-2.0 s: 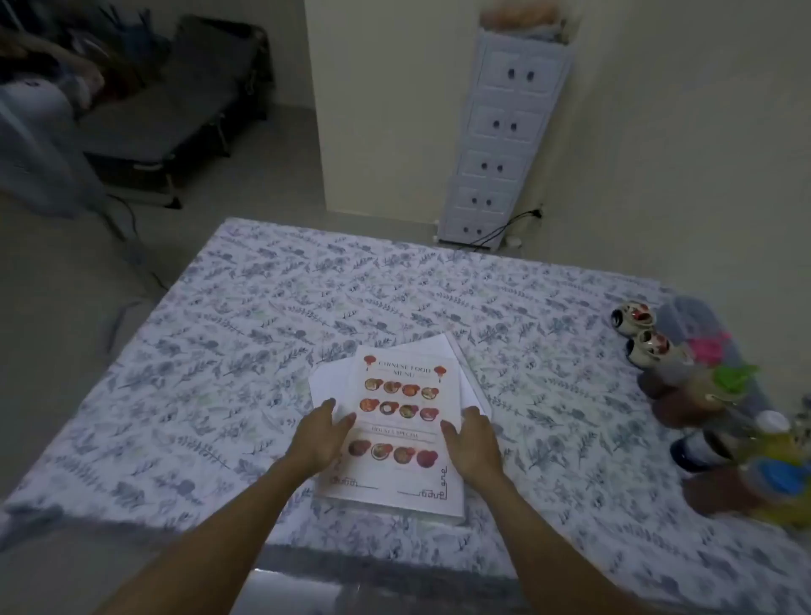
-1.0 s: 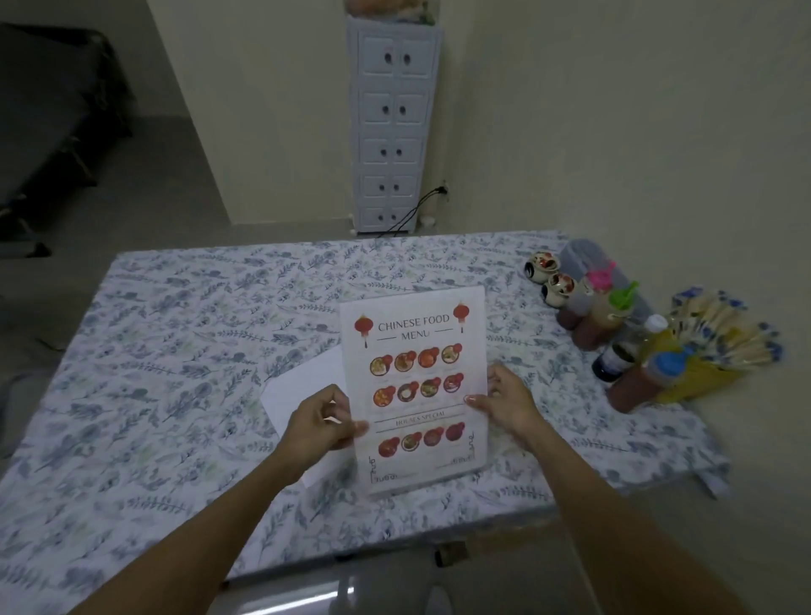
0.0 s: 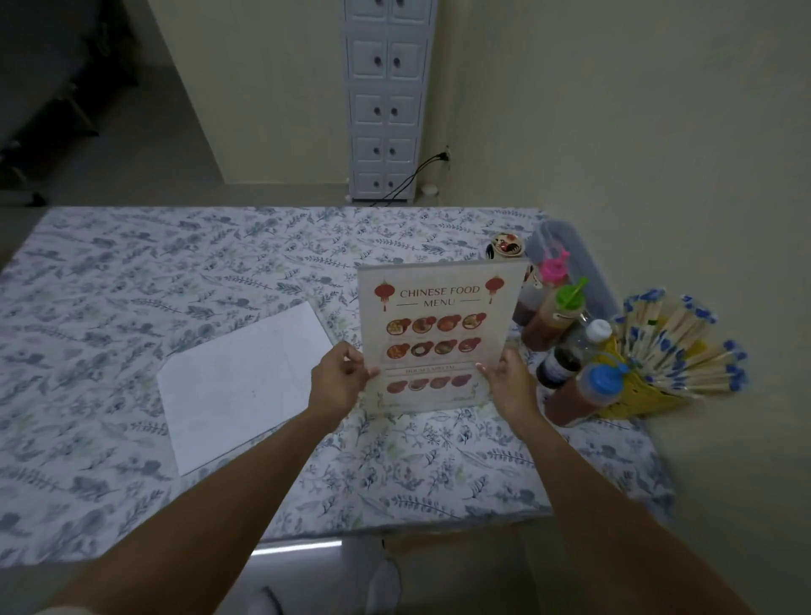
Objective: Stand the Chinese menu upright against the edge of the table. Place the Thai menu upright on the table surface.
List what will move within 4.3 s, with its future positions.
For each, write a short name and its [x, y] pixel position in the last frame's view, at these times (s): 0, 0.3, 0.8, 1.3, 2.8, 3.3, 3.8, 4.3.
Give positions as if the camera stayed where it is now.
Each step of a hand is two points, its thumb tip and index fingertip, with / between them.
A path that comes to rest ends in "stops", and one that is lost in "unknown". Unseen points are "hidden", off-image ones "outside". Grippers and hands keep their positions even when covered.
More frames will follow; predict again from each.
Thai food menu stand: [247, 384] [247, 384] [247, 384] [311, 396] [253, 318] [231, 338] [219, 338] [192, 339]
left hand: [372, 368]/[357, 368] [361, 374]/[360, 366] [239, 364]/[248, 346] [211, 352]/[214, 334] [102, 326]/[111, 321] [79, 358]/[98, 354] [82, 362]/[95, 361] [108, 386]/[113, 383]
right hand: [478, 365]/[489, 358] [479, 379]/[495, 365] [328, 412]/[340, 386] [243, 416]/[297, 406] [252, 323]/[254, 331] [242, 343]/[239, 350] [238, 346]/[241, 358] [258, 351]/[261, 350]

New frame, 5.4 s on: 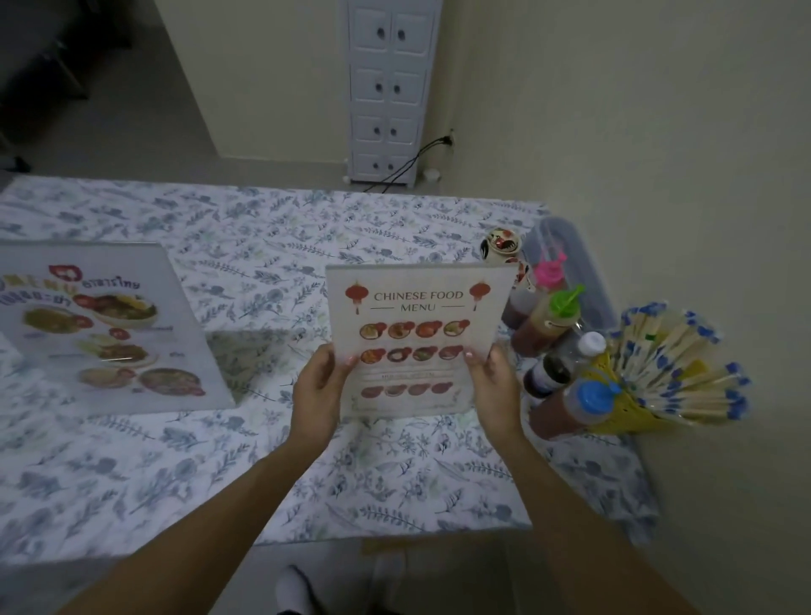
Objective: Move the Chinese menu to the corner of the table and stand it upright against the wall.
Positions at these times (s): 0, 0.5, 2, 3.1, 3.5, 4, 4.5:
Chinese food menu stand: [413, 341] [391, 304] [509, 154] stops
left hand: [351, 357]/[357, 352] [322, 302]/[330, 300] [472, 155]/[474, 153] [482, 188]/[449, 173] [487, 194]/[451, 164] [391, 295]/[360, 229] [205, 396]/[174, 324]
right hand: [467, 351]/[466, 346] [445, 308]/[446, 317] [543, 163]/[540, 174] [531, 183]/[550, 173] [522, 188]/[546, 161] [426, 282]/[475, 254] [277, 373]/[329, 321]

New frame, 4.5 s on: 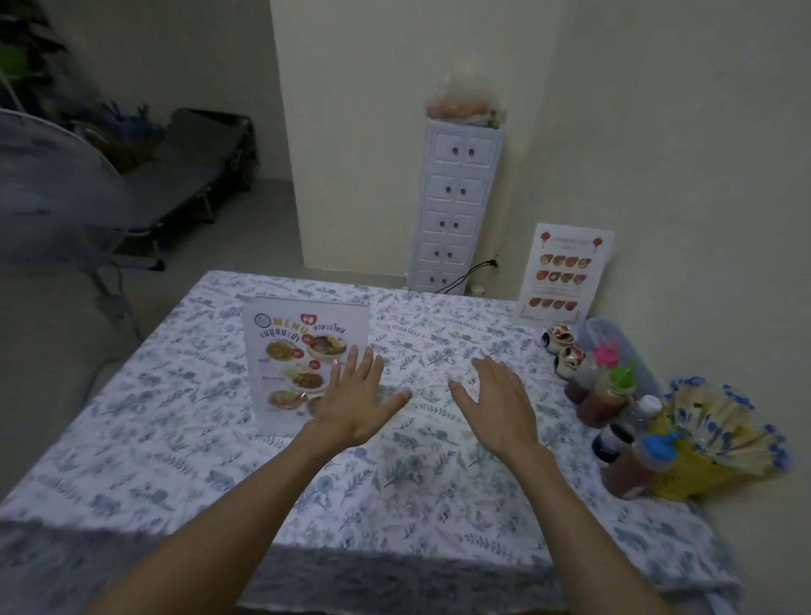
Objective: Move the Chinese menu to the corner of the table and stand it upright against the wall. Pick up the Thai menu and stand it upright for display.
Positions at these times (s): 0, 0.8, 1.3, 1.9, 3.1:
Thai food menu stand: [304, 365] [307, 363] [288, 338] [229, 239] [229, 234]
left hand: [403, 392]/[373, 352] [264, 366]/[256, 356] [236, 344]/[238, 343] [188, 243]/[188, 241] [196, 242]/[192, 238]
right hand: [449, 380]/[472, 357] [352, 381]/[358, 375] [330, 350]/[332, 352] [263, 254]/[269, 258] [258, 248]/[264, 252]

